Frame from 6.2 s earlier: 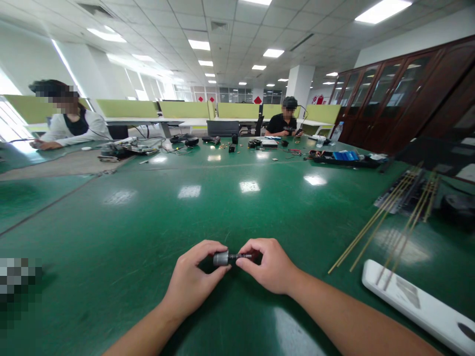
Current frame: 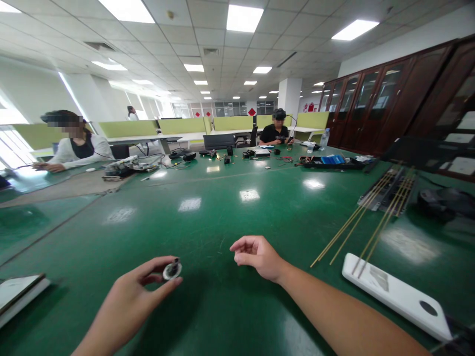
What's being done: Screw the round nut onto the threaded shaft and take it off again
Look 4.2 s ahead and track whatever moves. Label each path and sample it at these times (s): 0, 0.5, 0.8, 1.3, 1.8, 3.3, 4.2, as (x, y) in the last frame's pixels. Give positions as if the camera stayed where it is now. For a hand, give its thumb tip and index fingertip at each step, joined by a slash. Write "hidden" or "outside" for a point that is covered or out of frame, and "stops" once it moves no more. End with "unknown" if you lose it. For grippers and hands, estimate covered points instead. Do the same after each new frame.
threaded shaft with silver cylindrical head: (172, 270) (220, 261) (222, 262) (222, 263) (223, 264) (220, 261) (218, 259)
left hand: (178, 279)/(175, 260) (217, 268)/(218, 249) (220, 268)/(222, 258) (222, 269)/(223, 259) (221, 269)/(222, 259) (219, 266)/(220, 255) (216, 265)/(217, 253)
right hand: (234, 260)/(231, 251) (237, 268)/(228, 249) (236, 266)/(229, 254) (231, 266)/(226, 262) (230, 266)/(227, 264) (230, 264)/(229, 262) (233, 260)/(231, 258)

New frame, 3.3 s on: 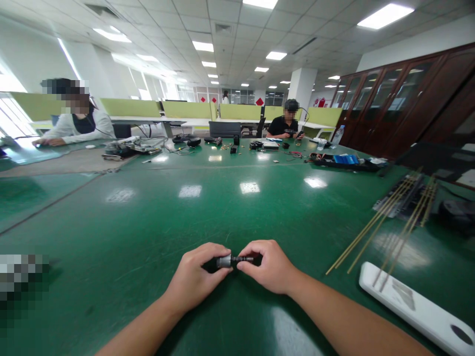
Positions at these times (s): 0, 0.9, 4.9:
right hand: (241, 265)/(240, 262) (244, 261)/(242, 258) (250, 313)/(233, 297)

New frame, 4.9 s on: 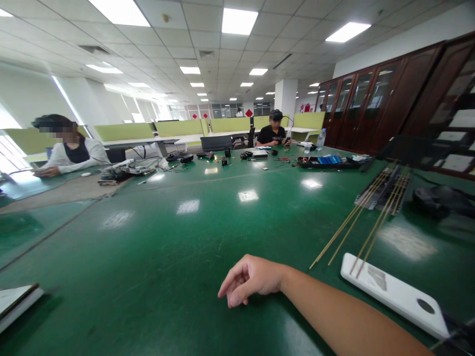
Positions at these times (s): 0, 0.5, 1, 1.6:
threaded shaft with silver cylindrical head: hidden hidden (166, 271) (216, 261)
right hand: (233, 306)/(220, 296) (233, 305)/(219, 294) (231, 264)/(229, 248) (232, 271)/(225, 246)

